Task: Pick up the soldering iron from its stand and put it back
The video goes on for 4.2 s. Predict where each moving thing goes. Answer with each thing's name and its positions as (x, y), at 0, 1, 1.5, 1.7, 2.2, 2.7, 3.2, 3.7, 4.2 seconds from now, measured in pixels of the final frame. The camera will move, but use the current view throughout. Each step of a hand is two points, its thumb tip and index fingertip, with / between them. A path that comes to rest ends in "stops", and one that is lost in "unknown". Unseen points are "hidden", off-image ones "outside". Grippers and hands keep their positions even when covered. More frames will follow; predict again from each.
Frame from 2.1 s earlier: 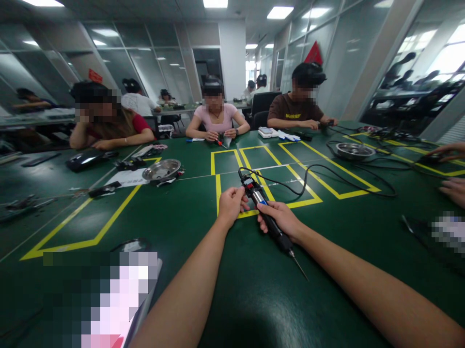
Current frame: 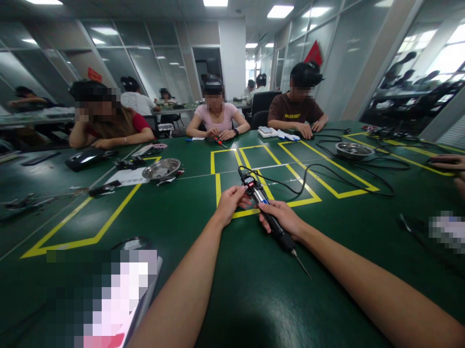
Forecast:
black corded electric screwdriver: (270, 217) (271, 215) (317, 192) (352, 177) (331, 177) (274, 214) stops
left hand: (245, 186)/(247, 192) (249, 188)/(249, 194) (250, 194)/(247, 190) (250, 193)/(248, 191) (248, 190)/(248, 191) (245, 184)/(248, 191) (248, 187)/(249, 193) stops
right hand: (261, 203)/(261, 213) (262, 203)/(261, 210) (306, 187)/(310, 192) (341, 182)/(346, 182) (317, 180)/(323, 180) (263, 199)/(264, 207) (268, 201)/(265, 208) (266, 203)/(266, 211) (266, 203)/(266, 212)

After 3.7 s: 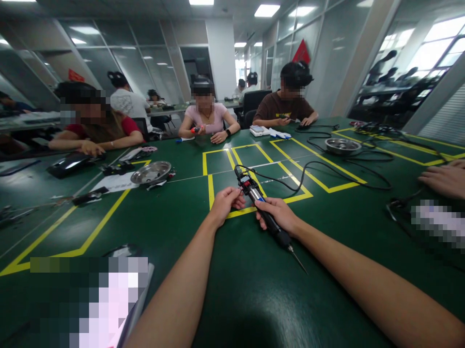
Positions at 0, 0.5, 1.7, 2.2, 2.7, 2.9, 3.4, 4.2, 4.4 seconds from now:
black corded electric screwdriver: (267, 213) (266, 215) (266, 217) (265, 218) (296, 192) (331, 174) (347, 165) (264, 188) (258, 203)
left hand: (240, 191)/(242, 196) (239, 191)/(242, 196) (240, 191)/(239, 195) (242, 191)/(242, 195) (242, 192)/(239, 192) (244, 195)/(239, 192) (243, 196)/(240, 193) (237, 188)/(238, 194) (227, 182)/(237, 191)
right hand: (258, 204)/(258, 212) (257, 204)/(258, 213) (256, 208)/(257, 216) (256, 209)/(256, 213) (284, 186)/(289, 193) (318, 179)/(326, 178) (336, 167)/(337, 168) (252, 181)/(256, 187) (249, 196)/(250, 202)

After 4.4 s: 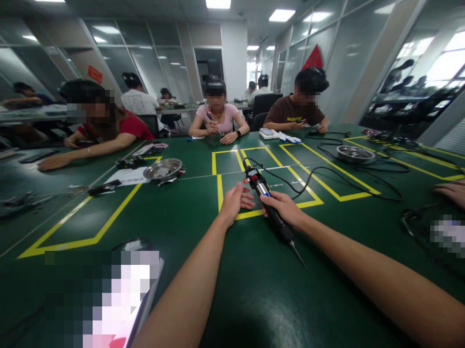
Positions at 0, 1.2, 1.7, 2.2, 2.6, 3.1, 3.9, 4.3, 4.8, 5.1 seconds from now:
black corded electric screwdriver: (270, 206) (270, 220) (271, 220) (270, 222) (270, 218) (271, 219) (272, 219) stops
left hand: (240, 182)/(248, 192) (249, 189)/(248, 197) (246, 187)/(248, 197) (249, 190)/(247, 197) stops
right hand: (262, 197)/(262, 203) (263, 210)/(262, 221) (263, 210)/(262, 221) (263, 210)/(263, 221) (264, 209)/(264, 221) (265, 209)/(264, 221) stops

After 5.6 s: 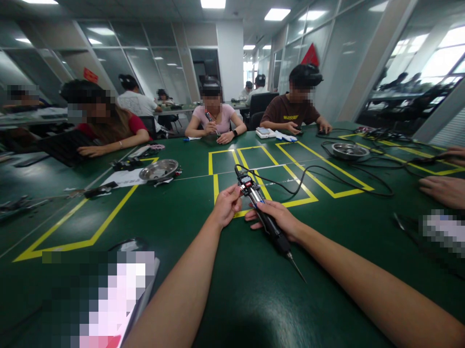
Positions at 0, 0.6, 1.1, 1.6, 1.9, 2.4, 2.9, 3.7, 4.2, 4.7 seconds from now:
black corded electric screwdriver: (264, 214) (264, 214) (265, 215) (265, 214) (263, 216) (263, 214) (263, 214) (305, 183) (350, 171) (325, 175)
right hand: (259, 203)/(252, 207) (260, 204)/(257, 207) (271, 193)/(269, 195) (265, 194)/(259, 200) (260, 203)/(256, 207) (257, 205)/(252, 208) (257, 204)/(252, 208) (289, 179)/(291, 184) (343, 173)/(343, 175) unknown

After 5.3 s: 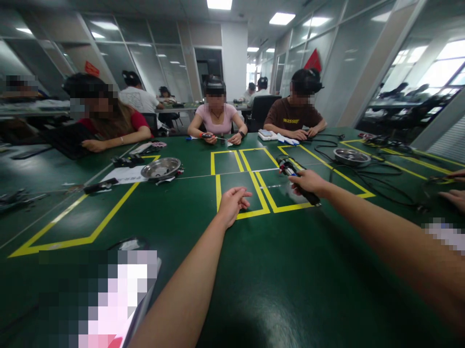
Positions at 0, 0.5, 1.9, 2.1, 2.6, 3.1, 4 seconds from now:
black corded electric screwdriver: (300, 184) (262, 211) (271, 218) (270, 215) (270, 216) stops
left hand: (246, 190)/(246, 190) (230, 182)/(239, 190) (246, 190)/(248, 193) stops
right hand: (289, 179)/(292, 183) (256, 202)/(255, 206) (266, 206)/(263, 214) (266, 206)/(263, 214) (267, 207)/(263, 215) stops

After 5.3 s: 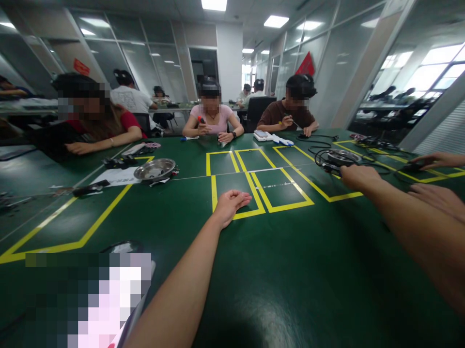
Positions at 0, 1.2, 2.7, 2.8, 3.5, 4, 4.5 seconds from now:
black corded electric screwdriver: (352, 175) (264, 200) (261, 217) (260, 218) (260, 218) (261, 216) (262, 214)
left hand: (246, 195)/(243, 195) (229, 184)/(237, 190) (239, 188)/(239, 193) stops
right hand: (341, 178)/(344, 178) (256, 190)/(256, 194) (255, 207)/(253, 212) stops

